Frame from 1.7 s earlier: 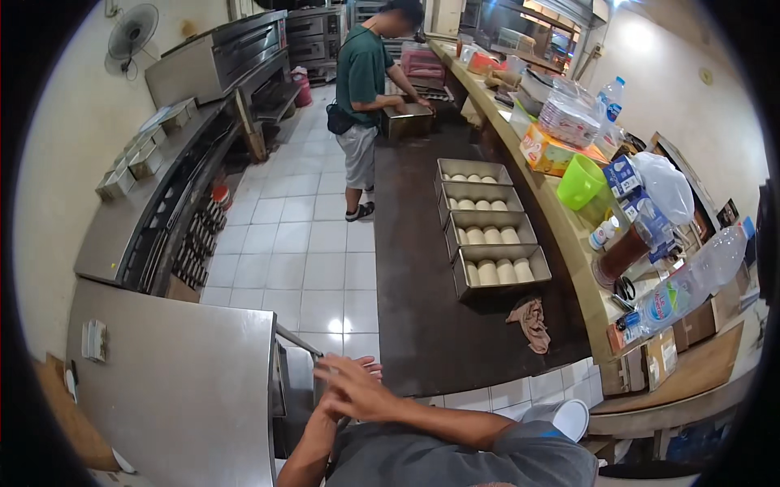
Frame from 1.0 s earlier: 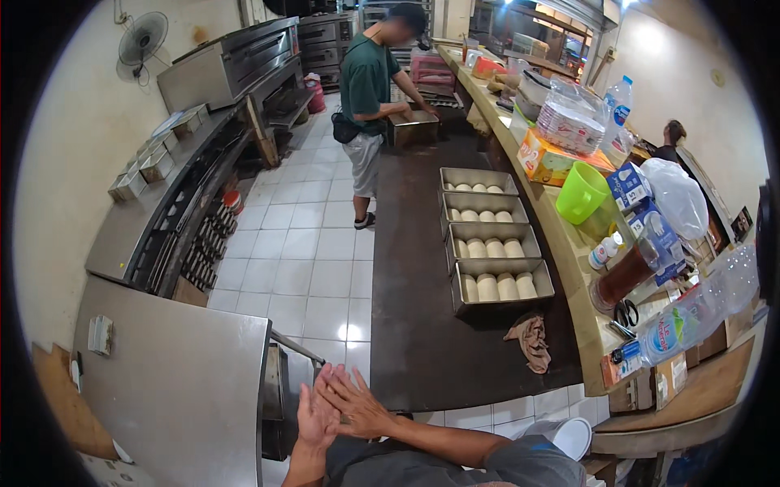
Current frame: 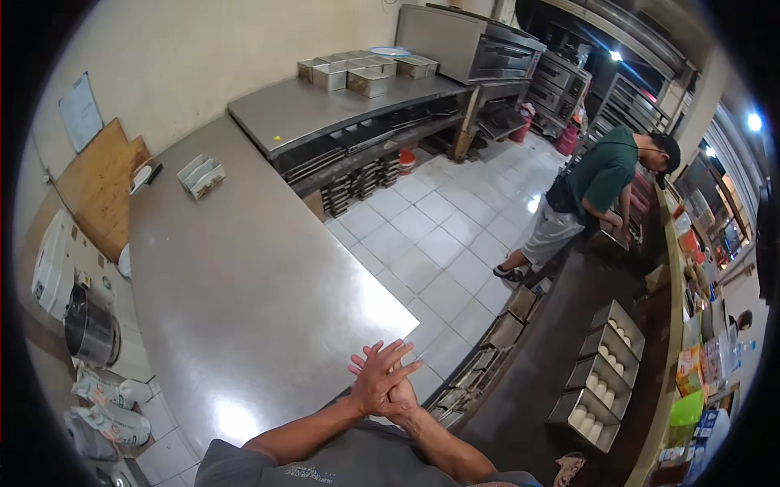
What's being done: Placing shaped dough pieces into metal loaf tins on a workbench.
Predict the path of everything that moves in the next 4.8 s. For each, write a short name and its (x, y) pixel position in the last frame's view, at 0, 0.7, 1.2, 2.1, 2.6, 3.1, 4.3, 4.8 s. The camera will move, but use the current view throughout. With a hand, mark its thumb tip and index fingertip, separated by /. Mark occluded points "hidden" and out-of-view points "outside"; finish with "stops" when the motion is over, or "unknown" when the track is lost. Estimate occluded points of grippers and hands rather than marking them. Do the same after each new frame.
metal loaf tin with dough pieces: (619, 328) (619, 328) (619, 328) (619, 328) (619, 328) (619, 328) (615, 326) (600, 301)
left hand: (418, 404)/(422, 366) (381, 332)/(392, 330) (472, 279)/(473, 283) (524, 305)/(524, 307) (528, 291)/(533, 293) (526, 316)/(530, 321) (589, 316)/(590, 319) (586, 288)/(593, 292)
right hand: (409, 371)/(374, 348) (395, 328)/(374, 326) (490, 270)/(476, 263) (567, 314)/(571, 314) (561, 335)/(567, 340) (548, 317)/(555, 320) (574, 301)/(578, 311) (610, 294)/(608, 299)

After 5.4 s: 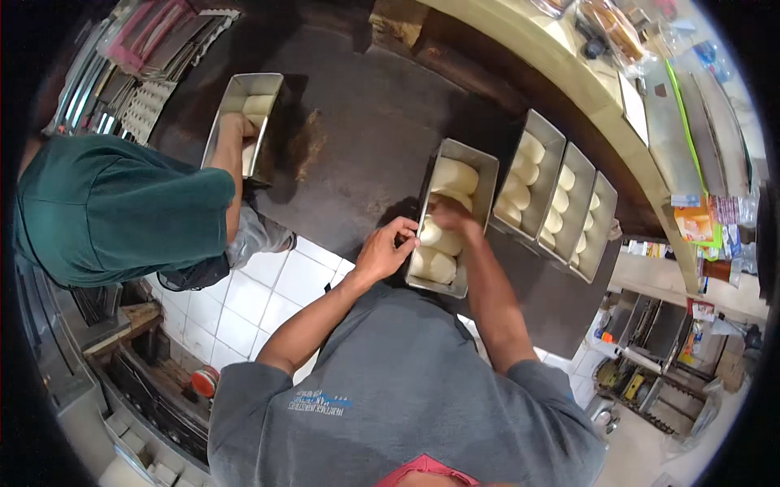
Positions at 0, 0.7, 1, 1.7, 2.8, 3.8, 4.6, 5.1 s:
right hand: (428, 209)/(431, 211) (424, 261)/(424, 260) (418, 259)/(419, 257) (429, 199)/(430, 199) (438, 258)/(435, 255) (439, 203)/(436, 200) (441, 206)/(438, 208) (438, 260)/(436, 263)

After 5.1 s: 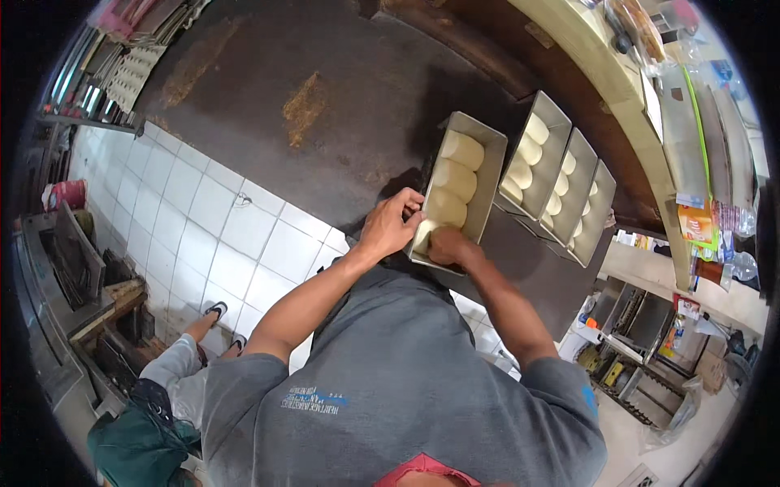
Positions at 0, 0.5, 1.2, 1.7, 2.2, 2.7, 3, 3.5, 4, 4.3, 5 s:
metal loaf tin with dough pieces: (458, 192) (458, 192) (457, 194) (409, 184) (419, 186) (433, 189) (436, 193) (442, 196) stops
left hand: (418, 216)/(418, 204) (418, 227)/(418, 214) (420, 222)/(418, 209) (358, 175)/(369, 170) (452, 162)/(459, 160) (394, 200)/(394, 188) (403, 209)/(403, 204) (411, 217)/(409, 213) (410, 220)/(407, 216) (407, 218)/(405, 214) (412, 231)/(410, 227)
right hand: (435, 235)/(432, 239) (426, 212)/(422, 214) (451, 148)/(444, 148) (495, 182)/(490, 187) (479, 253)/(474, 250) (449, 208)/(448, 212) (422, 186)/(421, 189) (417, 152)/(421, 155) (420, 193)/(428, 189) (424, 232)/(431, 225) (414, 220)/(417, 219)

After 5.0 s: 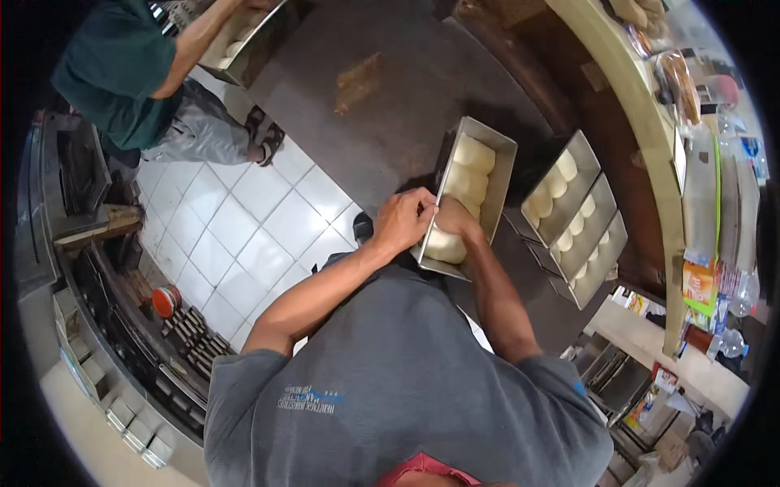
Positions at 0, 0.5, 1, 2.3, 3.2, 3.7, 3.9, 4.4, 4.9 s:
left hand: (429, 219)/(428, 216) (427, 209)/(427, 204) (428, 203)/(427, 202) (432, 212)/(431, 208) stops
right hand: (430, 216)/(433, 217) (454, 168)/(456, 168) (462, 158)/(465, 157) (424, 236)/(430, 238) (463, 158)/(456, 151) (468, 156)/(461, 150) (453, 183)/(450, 180) (449, 243)/(453, 245) (438, 216)/(434, 215)

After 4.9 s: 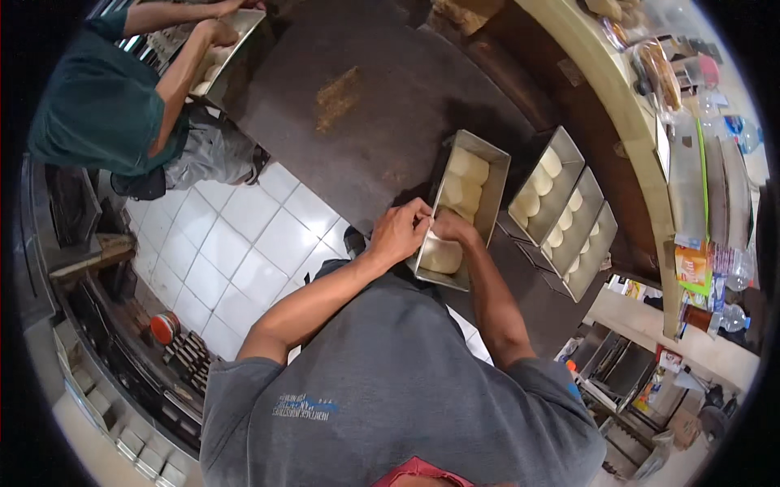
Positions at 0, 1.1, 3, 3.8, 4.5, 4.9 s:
metal loaf tin with dough pieces: (462, 209) (445, 210) (455, 213) (457, 212) (463, 217) (456, 213)
left hand: (426, 226)/(424, 220) (412, 202)/(419, 191) (427, 217)/(432, 196) stops
right hand: (430, 230)/(426, 229) (501, 179)/(497, 183) (439, 166)/(434, 167) (450, 248)/(456, 246) (431, 238)/(427, 236) (426, 202)/(423, 201)

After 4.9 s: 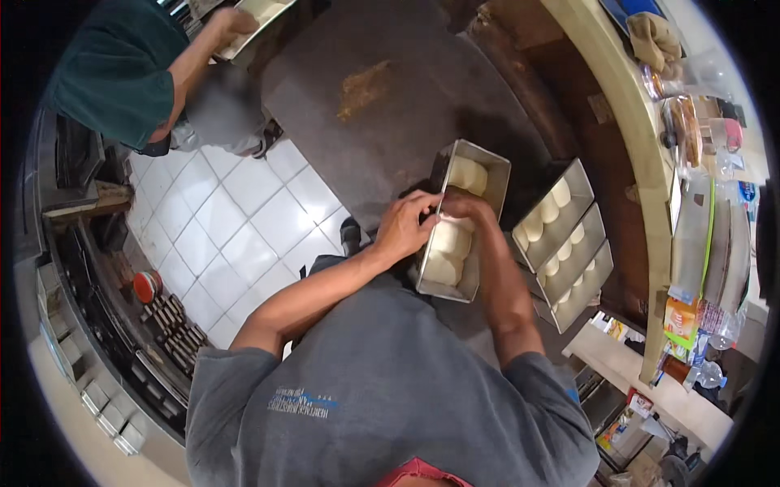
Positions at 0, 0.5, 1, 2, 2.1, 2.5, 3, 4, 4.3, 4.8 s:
metal loaf tin with dough pieces: (462, 220) (458, 213) (464, 222) (465, 220) (465, 223) (463, 219) (456, 226) (440, 203) (458, 228) (465, 232)
left hand: (434, 214)/(442, 195) (434, 221)/(441, 204) (435, 222)/(442, 204) (430, 216)/(437, 195) (432, 219)/(439, 200) (428, 224)/(435, 202) (487, 180)/(507, 176) (387, 191)/(385, 189) (412, 240)/(411, 234) (420, 254)/(421, 246)
right hand: (432, 203)/(429, 201) (444, 181)/(442, 182) (452, 239)/(453, 241) (424, 237)/(422, 240) (422, 214)/(419, 217) (437, 189)/(433, 190) (461, 221)/(455, 208) (467, 210)/(458, 211) (444, 183)/(436, 184) (464, 177)/(457, 175)

